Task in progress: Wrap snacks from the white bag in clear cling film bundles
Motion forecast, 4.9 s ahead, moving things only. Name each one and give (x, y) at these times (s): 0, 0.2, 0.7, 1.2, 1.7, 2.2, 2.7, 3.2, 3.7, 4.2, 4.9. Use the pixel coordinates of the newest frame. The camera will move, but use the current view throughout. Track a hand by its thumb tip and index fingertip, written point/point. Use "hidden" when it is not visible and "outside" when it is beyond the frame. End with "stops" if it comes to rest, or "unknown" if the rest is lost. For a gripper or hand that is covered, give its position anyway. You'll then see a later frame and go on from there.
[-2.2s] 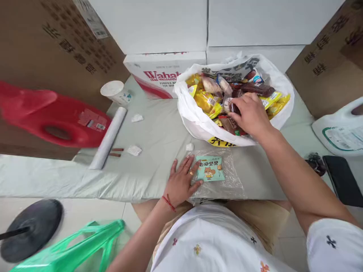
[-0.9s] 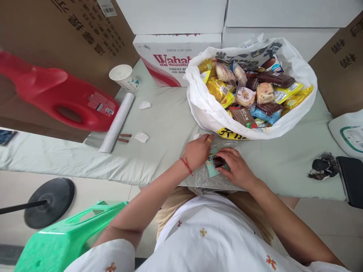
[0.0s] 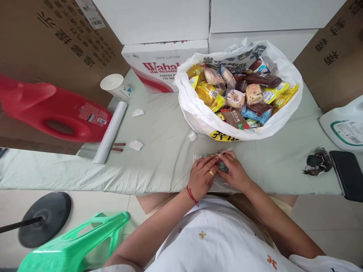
teal snack packet: (223, 165) (222, 163) (218, 160) (218, 163) (217, 158) (212, 163) (208, 161) (209, 161) (219, 158) (221, 160) (206, 161)
clear cling film sheet: (214, 160) (223, 174) (221, 175) (218, 175) (211, 173) (209, 171) (204, 160) (207, 161) (222, 159) (224, 160) (201, 162)
small folded white film wad: (193, 136) (193, 136) (193, 136) (193, 136) (193, 136) (193, 136) (193, 136) (193, 136) (241, 145) (259, 148) (259, 148)
left hand: (217, 171)/(221, 169) (217, 170)/(221, 169) (214, 166)/(213, 160) (210, 170)/(218, 167) (207, 173)/(220, 167) (212, 191)/(216, 162) (195, 158)/(193, 169) (200, 165)/(207, 157) (210, 163)/(216, 156) (212, 165)/(218, 158) (197, 162)/(190, 148)
right hand: (217, 169)/(213, 158) (231, 159)/(223, 153) (225, 165)/(216, 166) (226, 181)/(222, 172) (224, 165)/(219, 166) (214, 154)/(213, 157) (216, 154)/(213, 156) (215, 154)/(213, 158) (236, 149)/(233, 151) (231, 150)/(231, 154) (210, 165)/(207, 154)

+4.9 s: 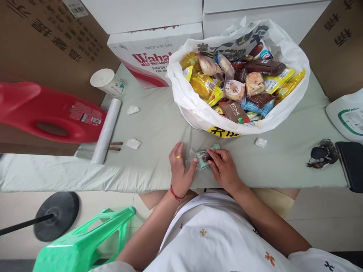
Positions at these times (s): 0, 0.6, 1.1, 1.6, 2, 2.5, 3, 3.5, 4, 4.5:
teal snack packet: (205, 157) (204, 158) (204, 158) (203, 158) (203, 158) (204, 159) (204, 159) (209, 155) (211, 152) (208, 151)
clear cling film sheet: (200, 159) (195, 162) (193, 166) (197, 164) (196, 164) (197, 163) (195, 163) (204, 157) (211, 156) (206, 152)
left hand: (196, 158)/(188, 145) (181, 161)/(183, 155) (179, 162)/(177, 163) (193, 161)/(195, 164) (186, 162)/(186, 161) (189, 163)/(187, 164) (190, 163)/(185, 167) (204, 158)/(204, 159) (213, 172)/(214, 154) (202, 156)/(202, 149)
right hand: (209, 161)/(206, 150) (210, 162)/(205, 150) (208, 164)/(201, 154) (208, 164)/(201, 154) (208, 164)/(201, 155) (208, 164)/(201, 155) (208, 164)/(201, 155) (209, 163)/(205, 150) (218, 163)/(212, 148) (216, 158)/(210, 143)

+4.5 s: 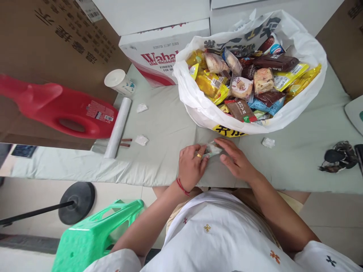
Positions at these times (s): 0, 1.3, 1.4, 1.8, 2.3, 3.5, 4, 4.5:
teal snack packet: (212, 150) (319, 63) (334, 51) stops
clear cling film sheet: (210, 150) (318, 63) (333, 50) stops
clear cling film sheet: (142, 140) (142, 140) (142, 140) (141, 141) (202, 161) (219, 163) (218, 164) (218, 165)
left hand: (206, 154)/(206, 147) (185, 169)/(188, 175) (172, 166)/(175, 175) (146, 143)/(137, 138) (202, 166)/(197, 165) (208, 162)/(210, 157) (218, 163)/(217, 163) (212, 164)/(211, 162)

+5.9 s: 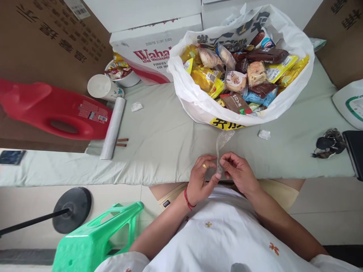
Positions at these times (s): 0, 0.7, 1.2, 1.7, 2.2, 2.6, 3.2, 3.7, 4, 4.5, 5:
clear cling film sheet: (221, 150) (221, 154) (217, 160) (223, 166) (228, 154) (226, 158) (222, 165) (223, 160) (223, 159) (225, 159) (227, 161)
left hand: (220, 173)/(218, 170) (217, 167)/(218, 172) (194, 154)/(199, 157) (223, 145)/(225, 160) (218, 149)/(217, 156) (216, 159)/(220, 166) (226, 153)/(221, 151) (217, 150)/(210, 150) (215, 161)/(216, 162) (221, 148)/(219, 153) (222, 147)/(217, 153)
right hand: (220, 160)/(221, 165) (218, 165)/(219, 164) (228, 159)/(229, 159) (241, 169)/(238, 169) (249, 157)/(242, 152) (240, 138)/(237, 143) (229, 144)/(228, 151) (233, 142)/(232, 148) (238, 140)/(236, 146) (235, 146)/(233, 150) (235, 147)/(233, 152)

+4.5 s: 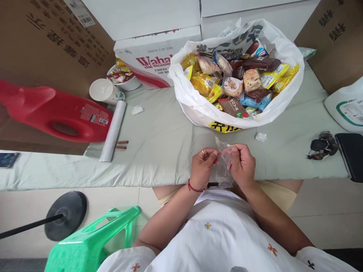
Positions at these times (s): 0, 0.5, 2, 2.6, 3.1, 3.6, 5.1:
clear cling film sheet: (223, 161) (225, 162) (226, 155) (252, 160) (244, 166) (231, 166) (228, 164)
left hand: (219, 150)/(217, 155) (220, 149)/(216, 155) (200, 135)/(204, 145) (229, 158)/(230, 160) (243, 150)/(238, 153) (222, 151)/(216, 153) (211, 160)/(210, 168)
right hand: (233, 148)/(231, 152) (233, 149)/(230, 154) (249, 137)/(246, 142) (235, 140)/(234, 145) (239, 141)/(228, 149) (237, 142)/(235, 145) (238, 130)/(240, 135)

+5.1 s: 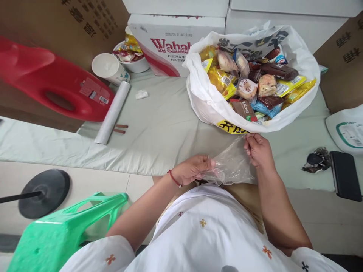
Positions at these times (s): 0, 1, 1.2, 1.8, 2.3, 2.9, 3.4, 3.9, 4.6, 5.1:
clear cling film sheet: (231, 165) (242, 161) (242, 160) (220, 155) (228, 156) (230, 149) stops
brown snack packet with red ends: (243, 110) (243, 110) (243, 110) (243, 110) (243, 110) (243, 110) (243, 110) (255, 108) (219, 153) (219, 153)
left hand: (217, 158)/(213, 166) (218, 154)/(211, 156) (215, 153)/(207, 157) (190, 145)/(191, 147) (220, 153)/(219, 141) (213, 150)/(211, 135) (209, 148)/(211, 135) stops
right hand: (245, 133)/(245, 138) (245, 159)/(242, 149) (236, 142)/(232, 146) (229, 139)/(227, 139) (233, 148)/(234, 140) (235, 171)/(228, 161) (270, 129)/(262, 128) (261, 115)/(262, 104) (262, 130)/(255, 121) unknown

